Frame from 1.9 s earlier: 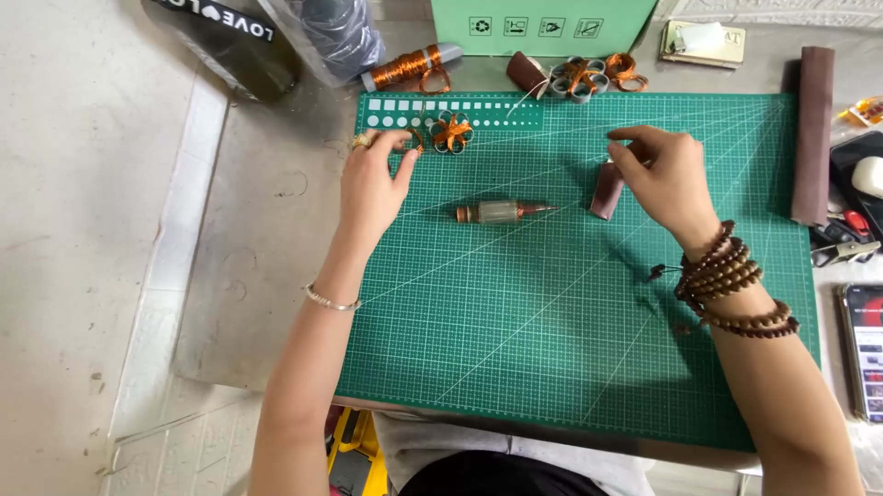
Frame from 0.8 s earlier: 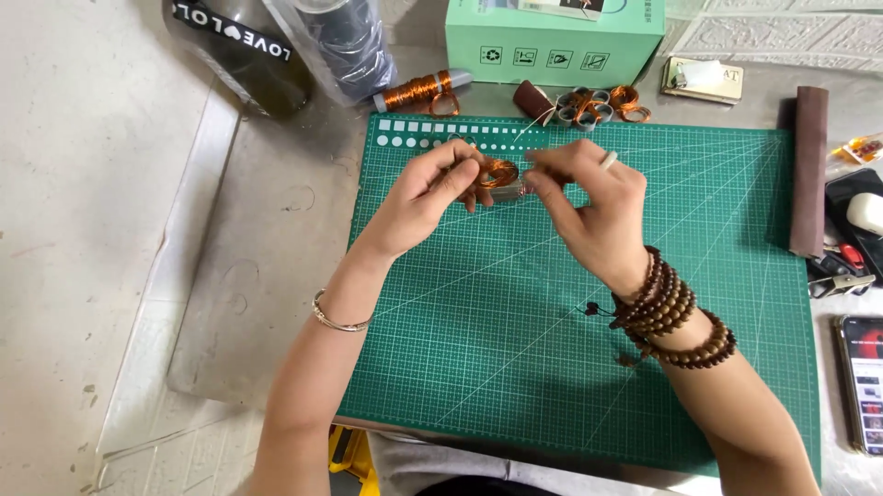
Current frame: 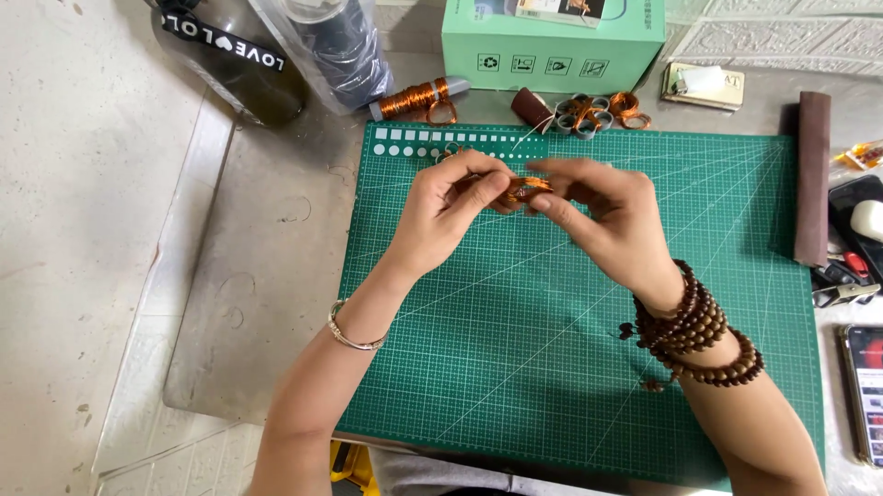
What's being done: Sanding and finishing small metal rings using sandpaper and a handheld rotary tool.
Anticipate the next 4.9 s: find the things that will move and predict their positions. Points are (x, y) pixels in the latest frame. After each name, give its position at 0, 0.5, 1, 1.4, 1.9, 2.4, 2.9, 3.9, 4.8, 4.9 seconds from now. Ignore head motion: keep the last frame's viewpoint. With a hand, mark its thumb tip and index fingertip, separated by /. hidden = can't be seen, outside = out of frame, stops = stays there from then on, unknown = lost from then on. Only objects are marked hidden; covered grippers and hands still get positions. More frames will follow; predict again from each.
small copper wire coil: (527, 189) (546, 192) (536, 202) (536, 208) (546, 218) (589, 196) (641, 318) hidden hidden hidden
left hand: (502, 177)/(513, 178) (533, 224)/(542, 196) (520, 218)/(522, 206) (514, 205)/(520, 203) (507, 197)/(514, 199) (475, 169)/(475, 175) (450, 275)/(448, 278) (562, 293)/(565, 274) (370, 223)/(373, 221) (344, 218)/(349, 220)
right hand: (534, 202)/(532, 170) (540, 194)/(542, 188) (541, 201)/(540, 194) (544, 206)/(544, 202) (534, 232)/(538, 233) (574, 205)/(578, 205) (625, 315)/(635, 329) (569, 285)/(568, 294) (587, 295)/(580, 301) (589, 297)/(580, 300)

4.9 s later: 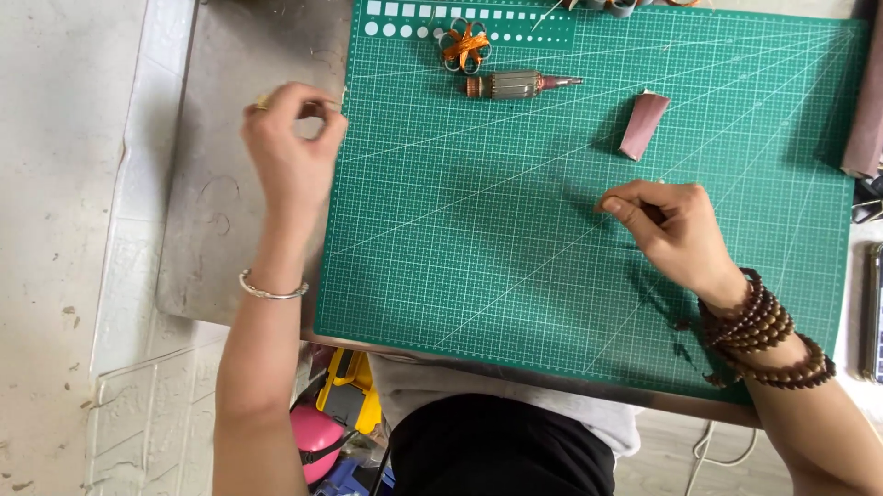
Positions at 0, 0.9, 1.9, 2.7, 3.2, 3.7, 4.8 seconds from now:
small copper wire coil: hidden (643, 233) (632, 213) (641, 232) (619, 260) (629, 239) (651, 235)
left hand: (331, 106)/(337, 107) (558, 199)/(561, 195) (502, 182)/(494, 200) (617, 218)/(624, 206) (541, 146)/(545, 153) (319, 63)/(320, 70) (597, 210)/(587, 221)
right hand: (609, 204)/(597, 208) (625, 223)/(620, 215) (636, 199)/(630, 190) (628, 214)/(629, 210) (622, 209)/(615, 214) (638, 203)/(637, 212) (664, 204)/(660, 207)

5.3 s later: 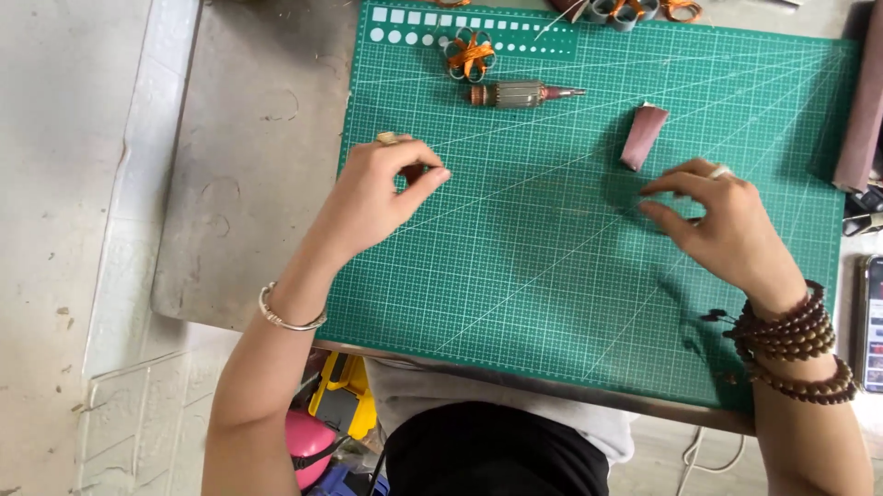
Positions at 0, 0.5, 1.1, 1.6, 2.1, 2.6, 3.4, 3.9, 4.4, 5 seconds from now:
metal motor armature with shaft: (517, 94) (517, 94) (524, 160) (535, 166) (531, 184) (540, 181) (540, 181) (540, 181) (540, 181) (535, 160)
left hand: (447, 175)/(442, 181) (501, 212)/(495, 215) (488, 196)/(482, 213) (513, 205)/(502, 209) (545, 436)/(542, 455) (592, 380)/(610, 359) (535, 173)/(533, 170) (547, 171)/(559, 165) (512, 158)/(515, 161) (508, 151)/(501, 137)
right hand: (645, 212)/(643, 196) (532, 150)/(528, 85) (539, 167)/(532, 149) (545, 182)/(548, 161) (546, 199)/(567, 165) (608, 324)/(550, 326) (573, 207)/(562, 206) (574, 177)/(562, 189) (579, 173)/(575, 143) (518, 173)/(526, 152)

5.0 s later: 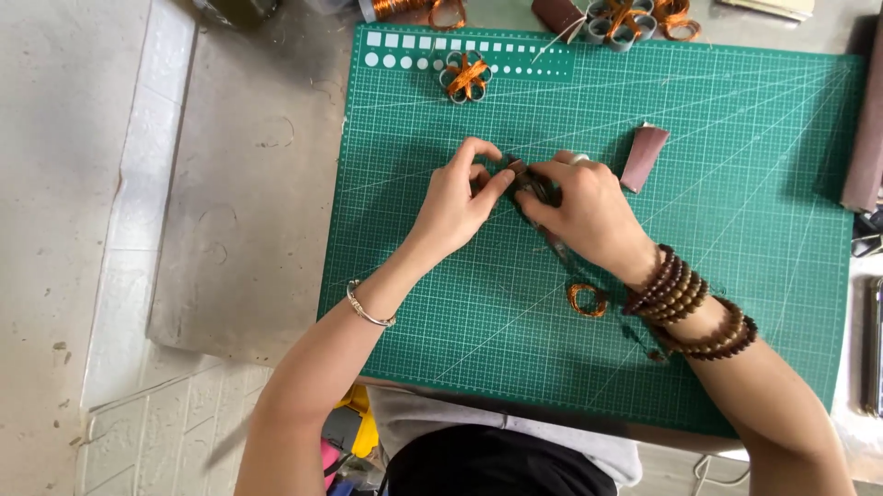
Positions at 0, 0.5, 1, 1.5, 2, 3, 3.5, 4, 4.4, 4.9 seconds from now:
metal motor armature with shaft: (535, 186) (610, 147) (677, 88) (706, 61) (691, 41) (690, 74) (682, 90) (674, 82) (543, 129) (521, 200)
left hand: (507, 176)/(501, 161) (588, 144)/(589, 93) (689, 60)/(658, 90) (710, 104)/(725, 28) (700, 73)/(687, 41) (687, 111)/(675, 53) (679, 51)/(703, 75) (658, 70)/(702, 25) (550, 144)/(553, 122) (522, 215)/(527, 180)
right hand: (518, 198)/(526, 175) (616, 139)/(604, 105) (681, 98)/(681, 26) (731, 69)/(746, 98) (812, 38)/(771, 39) (739, 62)/(734, 26) (784, 40)/(786, 41) (815, 51)/(805, 48) (684, 104)/(682, 112) (599, 175)/(587, 173)

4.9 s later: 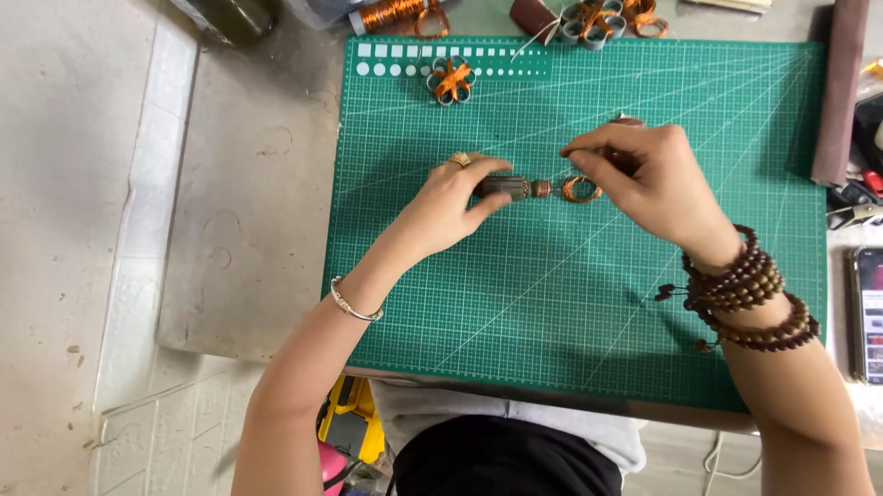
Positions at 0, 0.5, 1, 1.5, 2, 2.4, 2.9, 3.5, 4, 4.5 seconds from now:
metal motor armature with shaft: (506, 187) (496, 192) (484, 174) (496, 154) (496, 147) (511, 145) (570, 146) (470, 154) (491, 167) (508, 180)
small folded maroon sandpaper: (625, 127) (625, 127) (625, 127) (625, 127) (625, 127) (625, 127) (625, 127) (625, 127) (624, 150) (697, 131)
left hand: (509, 203)/(512, 170) (475, 182)/(480, 186) (475, 174)/(461, 179) (419, 154)/(418, 172) (480, 120)/(473, 120) (534, 144)/(537, 131) (609, 154)/(618, 98) (495, 150)/(502, 126) (512, 171)/(518, 136) (529, 181)/(541, 187)
right hand: (574, 156)/(564, 156) (565, 161)/(559, 154) (486, 180)/(483, 164) (499, 146)/(498, 150) (517, 150)/(516, 157) (593, 112)/(579, 126) (649, 129)/(623, 130) (667, 72)/(642, 98) (621, 159)/(640, 122) (700, 140)/(728, 121)

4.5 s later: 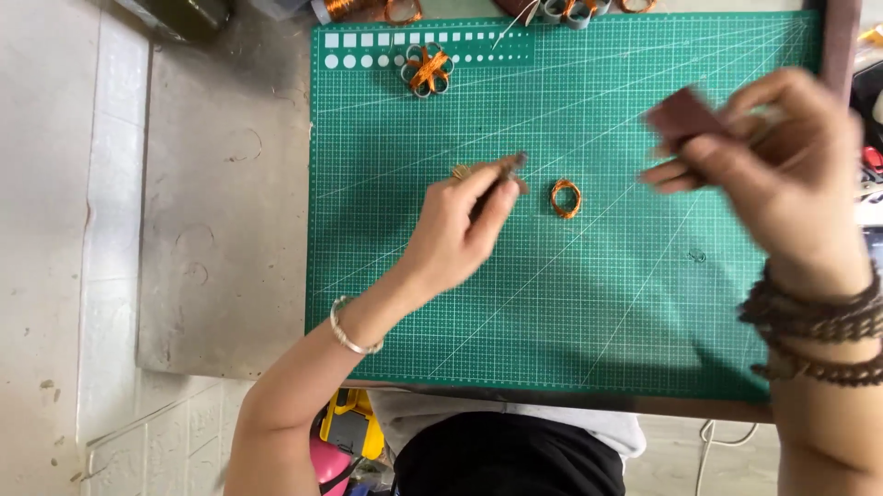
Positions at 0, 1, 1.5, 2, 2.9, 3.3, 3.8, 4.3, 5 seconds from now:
metal motor armature with shaft: (493, 187) (521, 236) (513, 245) (524, 220) (532, 207) (548, 231) (541, 231) hidden hidden
small folded maroon sandpaper: (693, 127) (568, 210) (569, 225) (659, 172) (643, 181) (627, 199) (559, 206) (536, 186) (512, 187)
left hand: (514, 189)/(528, 192) (548, 225)/(560, 213) (545, 235)/(555, 228) (568, 225)/(568, 219) (583, 207)/(569, 200) (570, 222)/(571, 207) (517, 210)/(521, 217) (492, 210)/(486, 176) (493, 201)/(488, 179)
right hand: (695, 137)/(725, 116) (560, 204)/(584, 186) (577, 213)/(586, 195) (630, 199)/(635, 185) (606, 193)/(613, 191) (638, 202)/(600, 208) (552, 222)/(542, 229) (522, 189)/(530, 183) (509, 187)/(515, 184)

